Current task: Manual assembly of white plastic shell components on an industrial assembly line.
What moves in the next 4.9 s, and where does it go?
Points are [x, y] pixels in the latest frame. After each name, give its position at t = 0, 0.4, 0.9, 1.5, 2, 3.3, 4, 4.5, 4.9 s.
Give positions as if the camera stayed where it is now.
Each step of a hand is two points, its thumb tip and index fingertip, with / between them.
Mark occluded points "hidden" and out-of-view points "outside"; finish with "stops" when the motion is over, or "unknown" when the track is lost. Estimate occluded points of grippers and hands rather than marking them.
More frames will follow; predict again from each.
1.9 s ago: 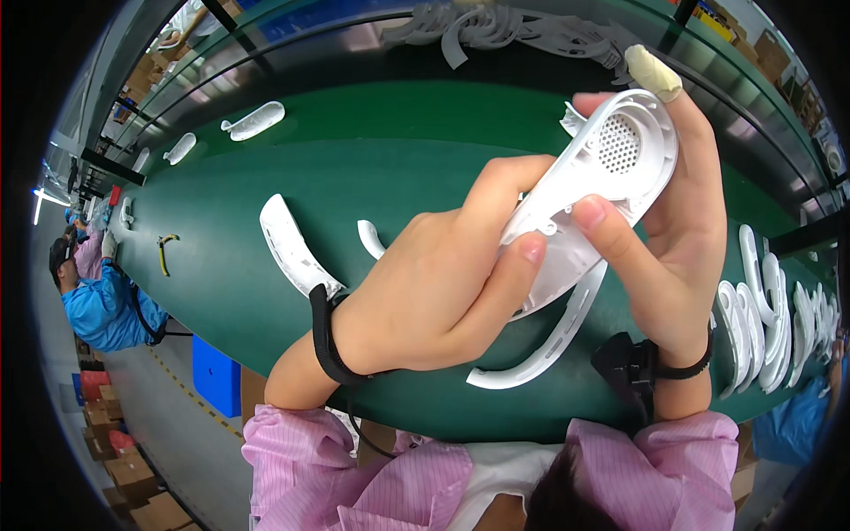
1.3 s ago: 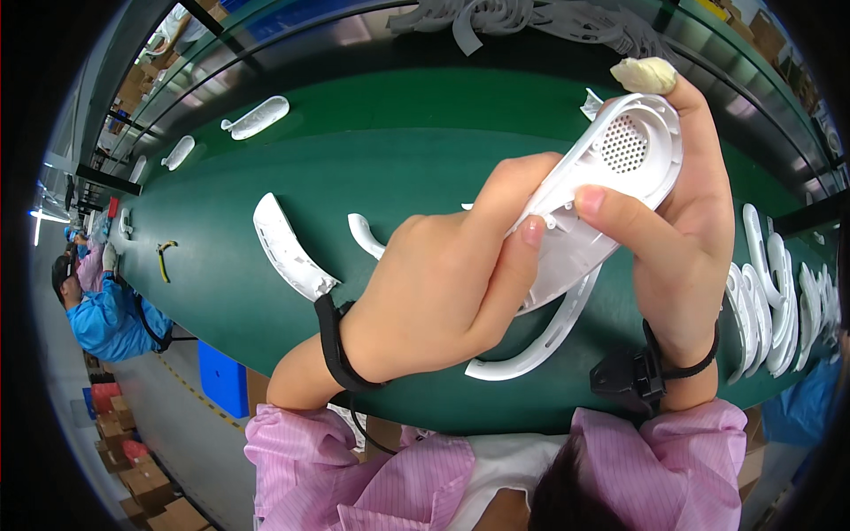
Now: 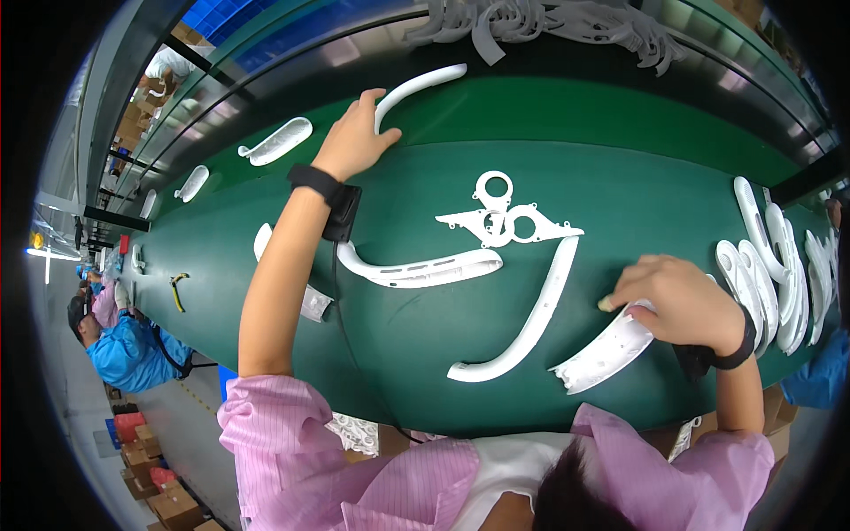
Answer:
white curved shell with grille: [416, 84] [445, 81] [454, 87] stops
white curved shell with grille: [606, 350] [617, 342] [617, 342] [591, 342] [554, 352] [542, 359] [545, 367] [451, 301] [303, 129]
white ring insert with pointed tail: [534, 226] [534, 223] [581, 209] [589, 207] [586, 327] [557, 330] [567, 330] hidden hidden
white ring insert with pointed tail: [475, 224] [475, 224] [475, 224] [475, 224] [475, 224] [475, 224] [475, 224] [475, 224] [433, 240]
left hand: [392, 131]/[382, 96] [401, 117]/[406, 96] [533, 404]/[578, 366] [541, 378]/[570, 333] [528, 419]/[525, 331] [514, 408]/[515, 326] [508, 410]/[524, 341] [398, 394]/[399, 285] [333, 122]/[307, 88]
right hand: [640, 315]/[619, 309] [584, 220]/[560, 210] [603, 213]/[589, 210] [619, 218]/[606, 208] [604, 349]/[604, 334] [577, 342]/[575, 327] [584, 359]/[584, 339] [605, 251]/[586, 225] [454, 232]/[436, 210]

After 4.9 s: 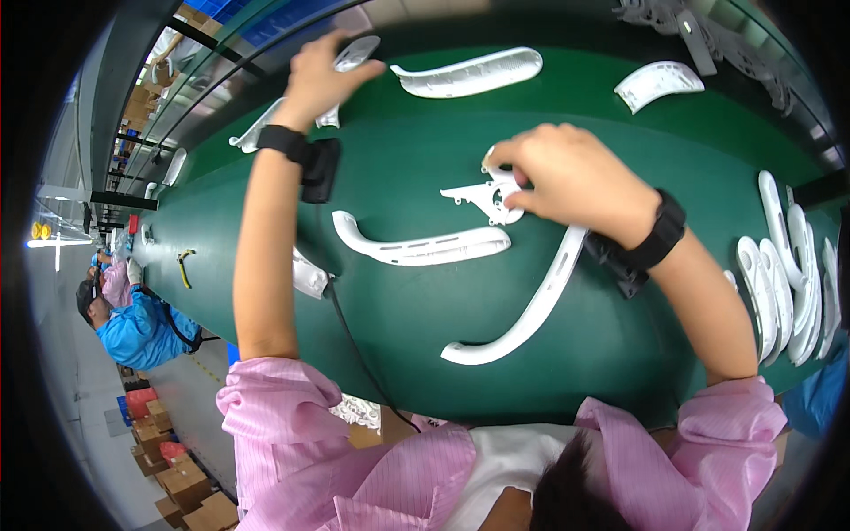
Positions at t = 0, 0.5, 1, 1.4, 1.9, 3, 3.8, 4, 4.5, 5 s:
white curved shell with grille: [348, 64] [326, 74] [326, 74] [326, 74] [378, 59] [475, 59] [533, 60] [537, 63] [494, 68] [494, 68]
white curved shell with grille: [470, 76] [488, 61] [550, 380] [548, 365] [520, 374] [520, 374] [520, 374] [520, 374] [550, 367] [571, 373]
white ring insert with pointed tail: [486, 199] [648, 272] [637, 314] [648, 324] [639, 299] [648, 297] [654, 291] [659, 288] [680, 274] [629, 340]
left hand: [374, 67]/[342, 32] [453, 52]/[456, 47] [520, 437]/[545, 354] [512, 410]/[533, 343] [358, 116]/[368, 74] [466, 77]/[466, 57] [526, 79]/[530, 62] [531, 83]/[538, 57] [547, 367]/[567, 317] [547, 403]/[572, 329]
right hand: [518, 191]/[500, 165] [685, 268]/[683, 253] [651, 333]/[649, 299] [660, 351]/[665, 317] [640, 317]/[653, 310] [649, 319]/[663, 310] [657, 310]/[668, 299] [662, 305]/[670, 292] [688, 287]/[692, 269] [651, 352]/[649, 333]

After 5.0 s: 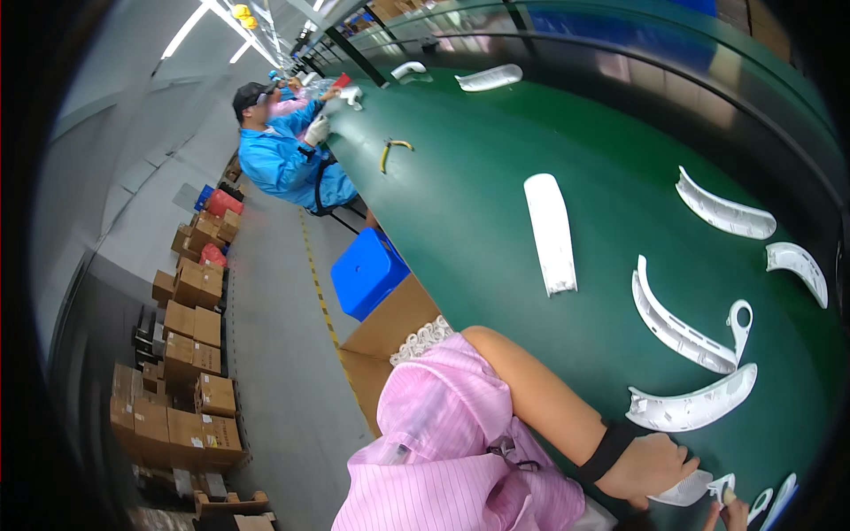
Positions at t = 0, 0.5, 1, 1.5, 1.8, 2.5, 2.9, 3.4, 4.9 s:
white curved shell with grille: [677, 489] [665, 483] [654, 490] [642, 479] [638, 478] [629, 487] [664, 118] [678, 131] [678, 131]
white curved shell with grille: [695, 405] [695, 405] [695, 405] [695, 405] [695, 405] [695, 405] [695, 405] [700, 396] [630, 439]
white ring insert with pointed tail: [721, 487] [695, 487] [697, 482] [692, 472] [691, 476] hidden hidden hidden hidden
white ring insert with pointed tail: [740, 323] [740, 323] [740, 323] [740, 323] [740, 323] [740, 323] [740, 323] [763, 346] [728, 417]
left hand: [632, 502]/[695, 458] [634, 496]/[703, 445] [629, 498]/[698, 455] [636, 491]/[683, 466] [634, 487]/[680, 469] [628, 493]/[676, 475] [732, 181]/[729, 135] [675, 433]/[728, 381] [673, 455]/[728, 382]
right hand: [722, 504]/[733, 489] [685, 506]/[698, 503] [688, 500]/[697, 492] [683, 492]/[691, 490] [669, 505]/[691, 496] [688, 508]/[703, 494] [770, 351]/[764, 315] [765, 356]/[771, 331] [719, 442]/[730, 436]

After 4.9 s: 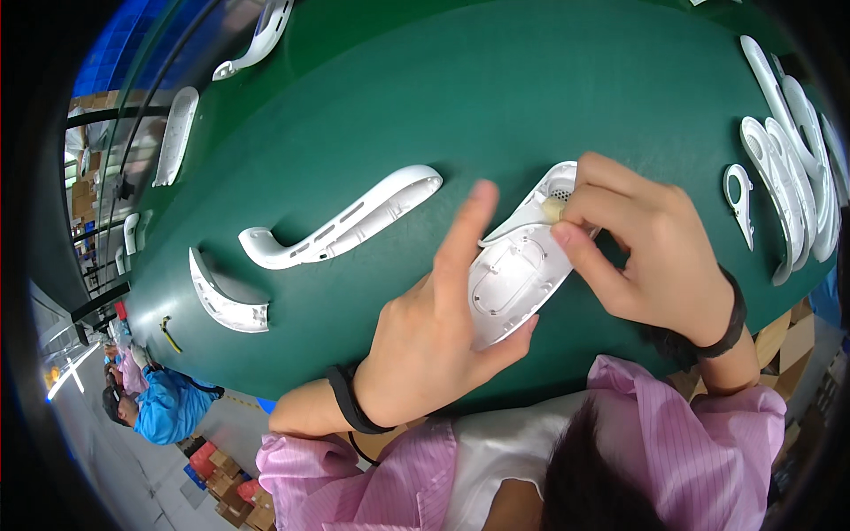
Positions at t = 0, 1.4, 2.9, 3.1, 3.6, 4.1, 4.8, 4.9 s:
white curved shell with grille: [263, 37] outside outside stops
white curved shell with grille: [521, 265] outside stops
white curved shell with grille: hidden hidden [223, 86] [223, 86] [223, 86] [223, 86] [223, 86] [241, 66]
white curved shell: [175, 135] [175, 135] [175, 135] [175, 135] [175, 135] [175, 135] outside outside
left hand: [520, 318]/[470, 197] [331, 252]/[275, 190] [272, 228]/[245, 187] [265, 240]/[246, 200] [209, 241]/[200, 203] [197, 81]/[183, 57] [286, 2]/outside [265, 22]/[258, 10]
right hand: [565, 245]/[573, 223] outside [636, 300]/[649, 294] [624, 293]/[633, 290] [513, 160]/[516, 147] [532, 130]/[530, 114] [663, 172]/[649, 145] [678, 174]/[661, 144]

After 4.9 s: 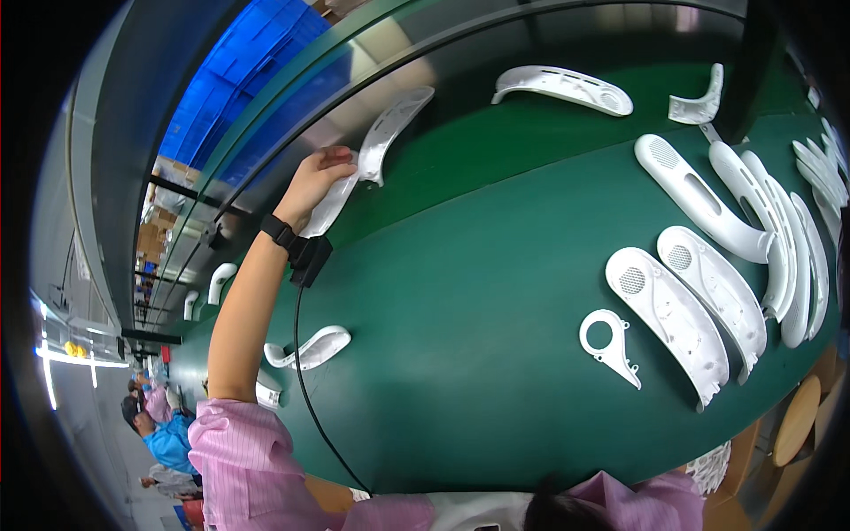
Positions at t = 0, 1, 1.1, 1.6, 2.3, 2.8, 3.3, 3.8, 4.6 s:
white curved shell with grille: [332, 202] [246, 285] [253, 306] [350, 410] [275, 394] [304, 417] stops
white ring insert with pointed tail: hidden hidden hidden [403, 370] [396, 384] [334, 447] [270, 460] [268, 432] [277, 451]
white ring insert with pointed tail: hidden hidden hidden [395, 377] [370, 378] [370, 378] [358, 393] [346, 412] [277, 450]
white ring insert with pointed tail: hidden hidden hidden [439, 379] [422, 381] [410, 381] stops
left hand: [352, 169]/[346, 154] [265, 298]/[250, 293] [265, 328]/[249, 325] [322, 448]/[309, 426] [272, 434]/[253, 382] [306, 446]/[282, 388] [256, 446]/[270, 443] [230, 435]/[271, 405] [270, 461]/[293, 425]
right hand: [689, 295]/[675, 271] [653, 273]/[578, 253] [682, 301]/[607, 276] [443, 393]/[453, 305] [426, 387]/[399, 372] [359, 457]/[329, 437] [376, 449]/[361, 420] [368, 444]/[346, 426] [415, 376]/[397, 337]

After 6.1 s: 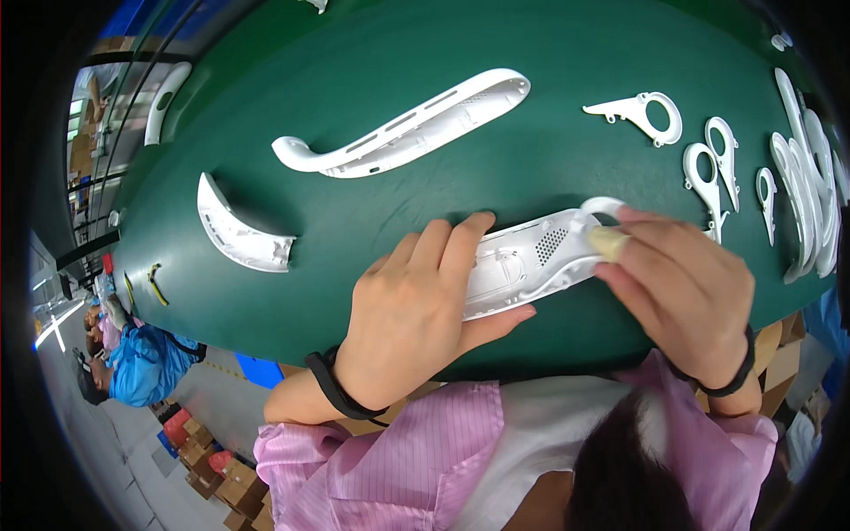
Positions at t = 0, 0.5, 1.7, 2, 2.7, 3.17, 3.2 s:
white curved shell with grille: [518, 263] [504, 272] [232, 38] outside outside stops
white curved shell: hidden hidden [172, 40] [172, 40] hidden [474, 226] [474, 223]
white ring insert with pointed tail: [643, 114] [643, 114] [645, 114] [657, 132] [782, 125] [593, 130] [584, 136]
white ring insert with pointed tail: [584, 243] [550, 214] hidden hidden hidden hidden hidden
left hand: [506, 311]/[488, 226] [515, 308]/[457, 195] [217, 90]/[180, 31] outside outside [496, 258]/[474, 168] [497, 254]/[475, 160]
right hand: [612, 265]/[624, 243] [568, 259]/[578, 245] [667, 170]/[670, 126] [683, 168]/[688, 161] [792, 149]/[784, 134] [626, 147]/[633, 138] [615, 155]/[621, 145]

